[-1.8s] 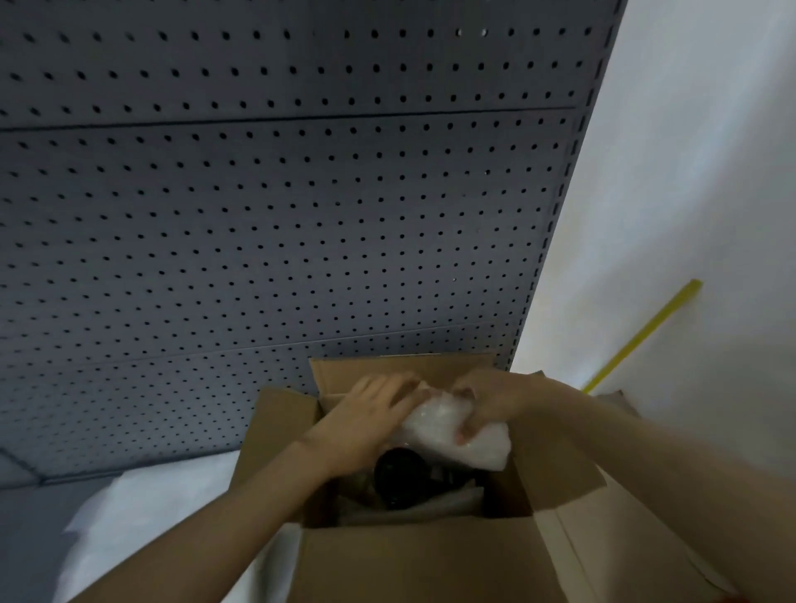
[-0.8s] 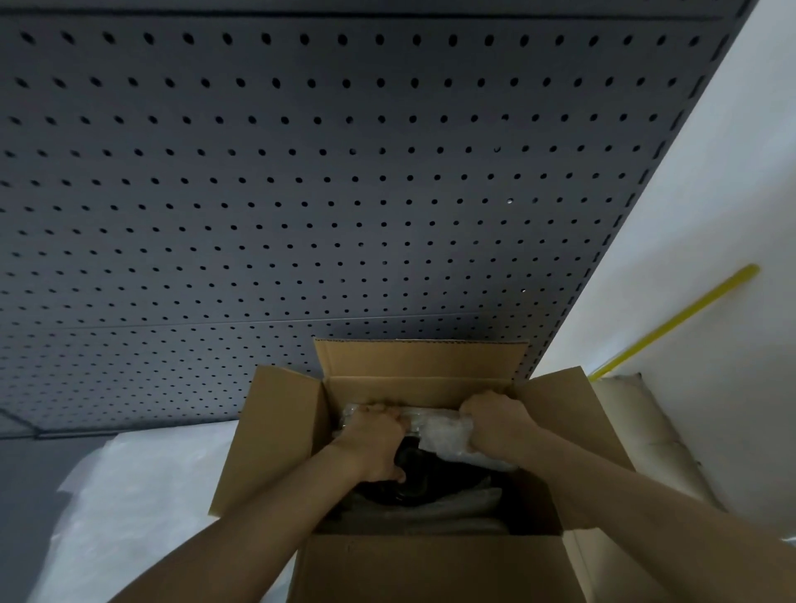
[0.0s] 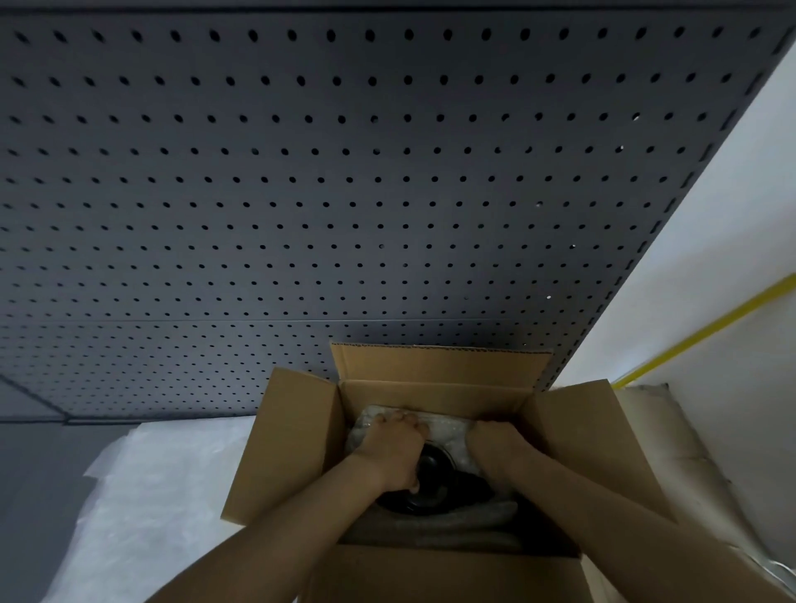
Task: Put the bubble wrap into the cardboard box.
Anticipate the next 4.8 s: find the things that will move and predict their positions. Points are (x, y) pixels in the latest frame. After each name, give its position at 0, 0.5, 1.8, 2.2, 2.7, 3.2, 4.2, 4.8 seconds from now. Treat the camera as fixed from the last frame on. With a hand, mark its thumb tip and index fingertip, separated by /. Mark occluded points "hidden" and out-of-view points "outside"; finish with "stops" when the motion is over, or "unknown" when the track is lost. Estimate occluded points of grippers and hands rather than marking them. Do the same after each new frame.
folded bubble wrap pad: (439, 431) (416, 445) stops
small crumpled bubble wrap piece: hidden hidden (227, 492) (251, 491) (159, 419) (17, 514) outside (75, 492)
left hand: (415, 479)/(422, 427) (359, 444)/(374, 415) (52, 549)/(88, 510) (43, 581)/(75, 546) (9, 512)/(39, 476) outside/(40, 418) outside/(5, 429) (30, 517)/(69, 457)
right hand: (479, 456)/(474, 445) (456, 462)/(444, 432) (218, 511)/(214, 434) (247, 490)/(253, 446) (165, 411)/(190, 406) (24, 481)/(58, 443) (70, 454)/(30, 428) (123, 459)/(120, 428)

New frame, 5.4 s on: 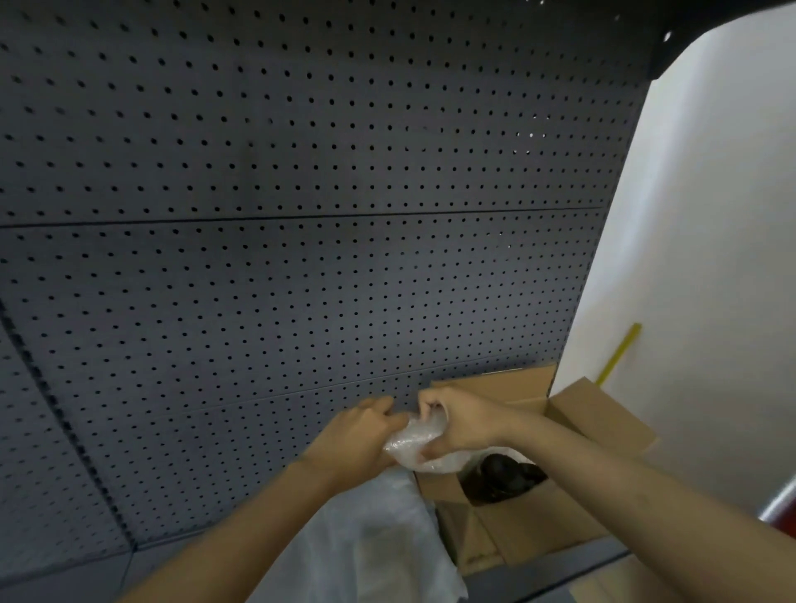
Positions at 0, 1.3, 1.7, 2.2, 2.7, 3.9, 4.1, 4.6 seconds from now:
small crumpled bubble wrap piece: (417, 440) (558, 419) (543, 444) (542, 457) (542, 466) (538, 482) stops
left hand: (407, 445)/(399, 430) (504, 436)/(512, 413) (496, 468)/(492, 439) (510, 490)/(508, 444) stops
right hand: (419, 459)/(427, 426) (563, 424)/(581, 403) (557, 439)/(565, 431) (560, 462)/(565, 441) (564, 467)/(555, 455) (562, 479)/(561, 485) (552, 482)/(544, 479) unknown

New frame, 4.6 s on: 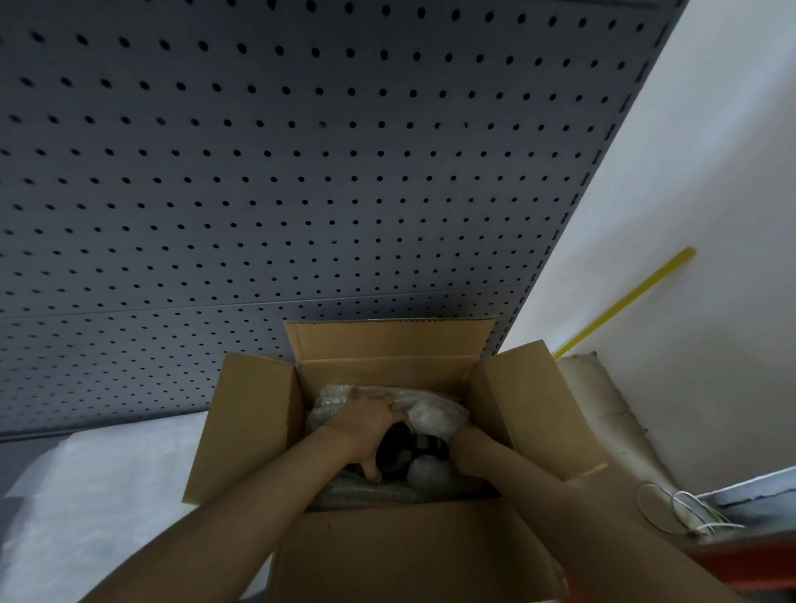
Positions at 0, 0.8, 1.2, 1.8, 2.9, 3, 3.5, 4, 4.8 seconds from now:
narrow folded bubble wrap strip: (227, 537) (227, 537) (227, 537) (227, 537) (225, 550) (218, 550) (171, 527) (49, 472) (15, 449)
left hand: (375, 477)/(409, 413) (290, 447)/(279, 416) (124, 509)/(127, 448) outside outside outside outside outside outside

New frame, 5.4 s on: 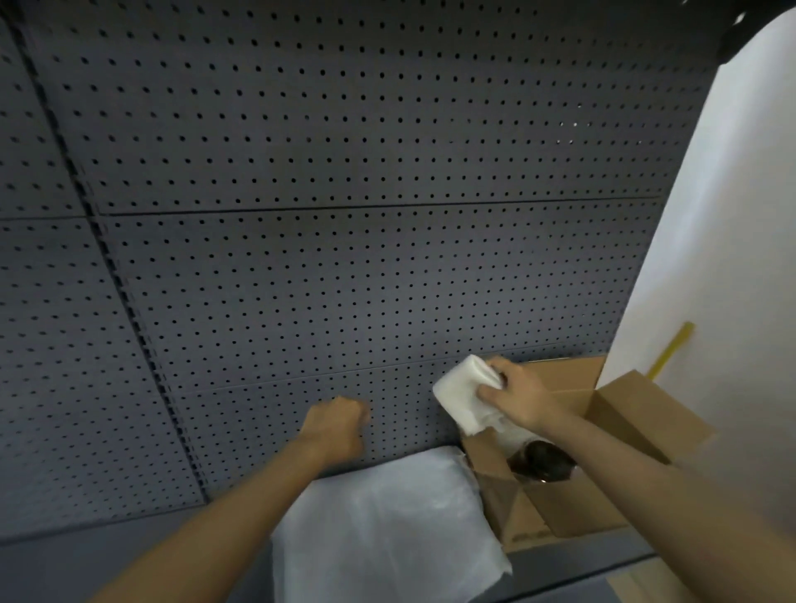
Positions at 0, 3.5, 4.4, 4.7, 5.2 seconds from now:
narrow folded bubble wrap strip: (468, 394) (531, 460) hidden hidden hidden
left hand: (355, 437)/(360, 420) (445, 415)/(437, 399) (280, 501)/(283, 480) (264, 553)/(269, 536) (279, 576)/(266, 578)
right hand: (481, 390)/(480, 375) (521, 418)/(526, 423) (369, 485)/(374, 465) (359, 546)/(364, 518) (349, 577)/(352, 555)

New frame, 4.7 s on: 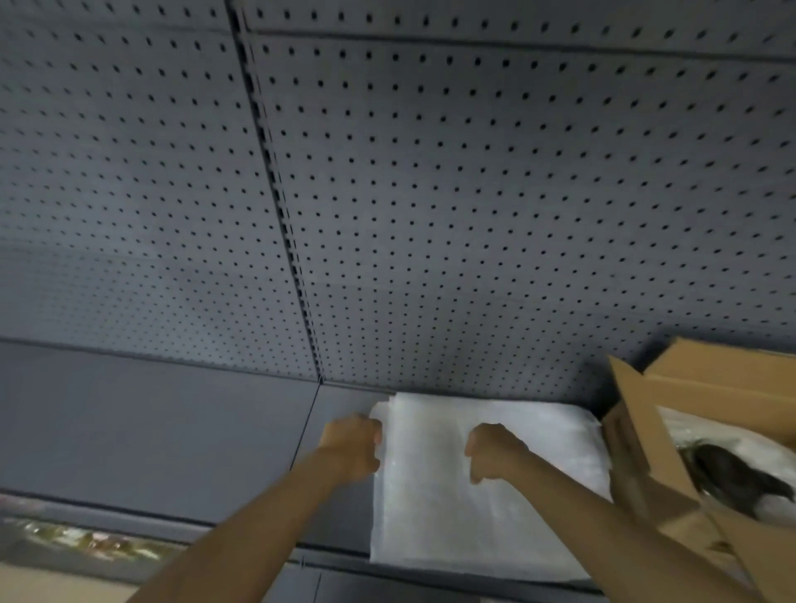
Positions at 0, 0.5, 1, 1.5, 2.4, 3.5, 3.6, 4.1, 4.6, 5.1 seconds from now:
large white bubble wrap sheet: (485, 485) (491, 482) (468, 480) (411, 470) (425, 482) (419, 508) (416, 505) (436, 413) (521, 367) (679, 414)
left hand: (374, 457)/(378, 440) (382, 476)/(369, 470) (373, 451)/(366, 443) (369, 413)/(363, 412) (402, 517)/(408, 500) (362, 475)/(353, 437) (355, 469)/(344, 442) (366, 373)/(373, 361) (444, 319)/(448, 310) (640, 359)/(636, 354)
right hand: (469, 485)/(474, 454) (448, 502)/(450, 478) (410, 505)/(411, 477) (457, 489)/(453, 461) (447, 446)/(434, 430) (476, 510)/(491, 505) (479, 509)/(485, 508) (513, 415)/(516, 418) (632, 376)/(650, 372) outside

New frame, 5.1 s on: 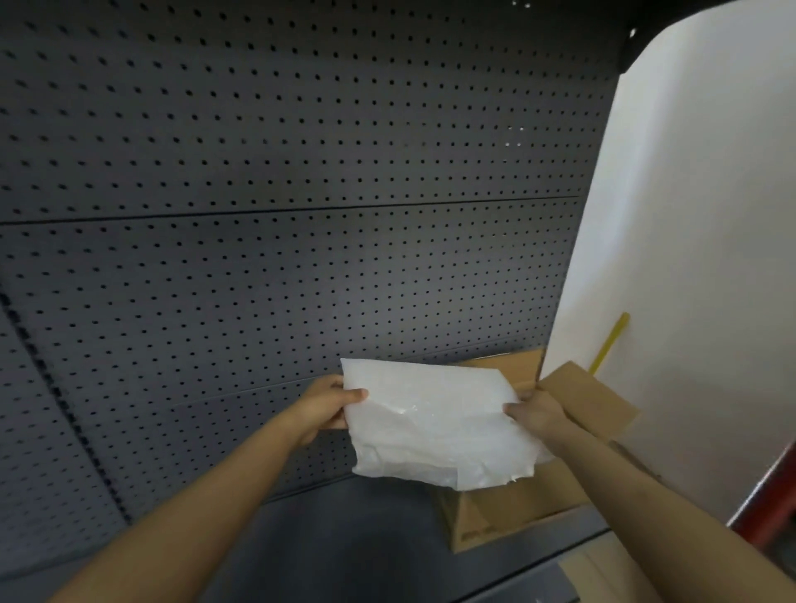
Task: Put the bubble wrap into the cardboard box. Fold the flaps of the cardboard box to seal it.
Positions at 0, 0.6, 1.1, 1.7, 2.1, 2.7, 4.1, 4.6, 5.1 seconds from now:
cardboard box: (529, 466) (529, 466) (529, 466) (529, 466) (529, 466) (529, 466) hidden (517, 447) (520, 449)
large white bubble wrap sheet: (435, 423) (591, 395) (586, 389) (560, 393) (549, 405) (595, 400) (583, 398) stops
left hand: (368, 391)/(366, 389) (462, 392)/(450, 386) (456, 413)/(451, 399) (496, 466)/(479, 435) (497, 472)/(467, 446) (488, 446)/(473, 417) (467, 431)/(454, 411) (455, 390)/(439, 384) (536, 456)/(494, 429)
right hand: (508, 405)/(507, 412) (594, 395)/(599, 405) (564, 401)/(545, 394) (546, 448)/(513, 406) (540, 459)/(520, 412) (569, 412)/(547, 390) unknown

